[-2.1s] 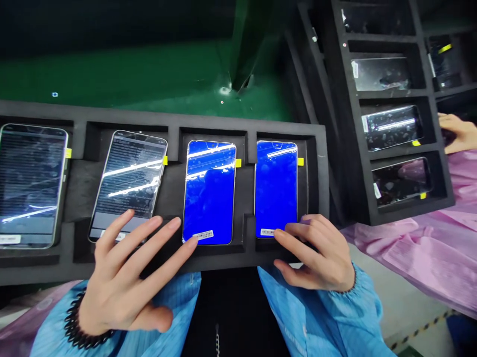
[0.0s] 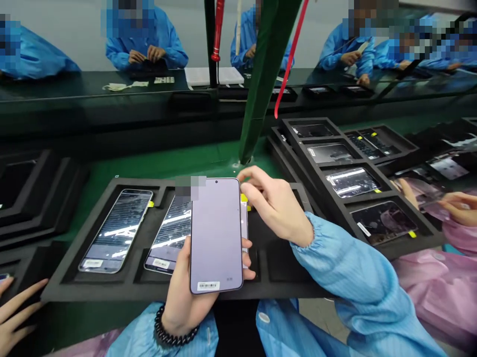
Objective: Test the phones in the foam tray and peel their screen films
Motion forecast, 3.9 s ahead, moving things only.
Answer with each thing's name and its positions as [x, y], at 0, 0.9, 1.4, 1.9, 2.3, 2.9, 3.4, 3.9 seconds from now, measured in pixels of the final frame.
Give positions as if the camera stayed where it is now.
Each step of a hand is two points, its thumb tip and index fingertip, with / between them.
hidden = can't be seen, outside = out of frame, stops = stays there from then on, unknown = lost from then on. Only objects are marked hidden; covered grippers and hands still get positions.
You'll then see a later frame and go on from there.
smartphone with blue/lilac test screen: [216, 235] [215, 238] [220, 237] [225, 236] [228, 235] [225, 234] [224, 234] [287, 244]
clear screen film with yellow tab: [216, 235] [205, 285] [203, 270] [216, 238] [192, 216] [187, 220] [225, 229] [287, 244]
left hand: [198, 233]/[238, 227] [197, 231]/[220, 249] unknown
right hand: [239, 183]/[238, 190] [223, 293]/[243, 275] [221, 286]/[243, 272] [187, 223]/[205, 225] [223, 176]/[216, 196] [225, 175]/[218, 195] [276, 141]/[259, 194] [349, 226]/[310, 233]

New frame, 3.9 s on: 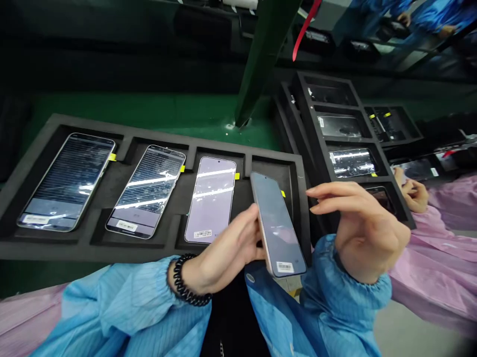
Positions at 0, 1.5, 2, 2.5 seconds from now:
smartphone with blue/lilac test screen: [278, 224] [282, 202] [257, 178] [257, 178]
clear screen film with yellow tab: [278, 224] [282, 202] [257, 178] [257, 178]
smartphone with blue/lilac test screen: [211, 200] [211, 200] [212, 192] [193, 205]
left hand: [257, 202]/[286, 201] [174, 180]/[189, 166] [176, 178]/[215, 167] [165, 174]/[225, 180]
right hand: [363, 212]/[306, 212] [279, 223]/[272, 206] unknown

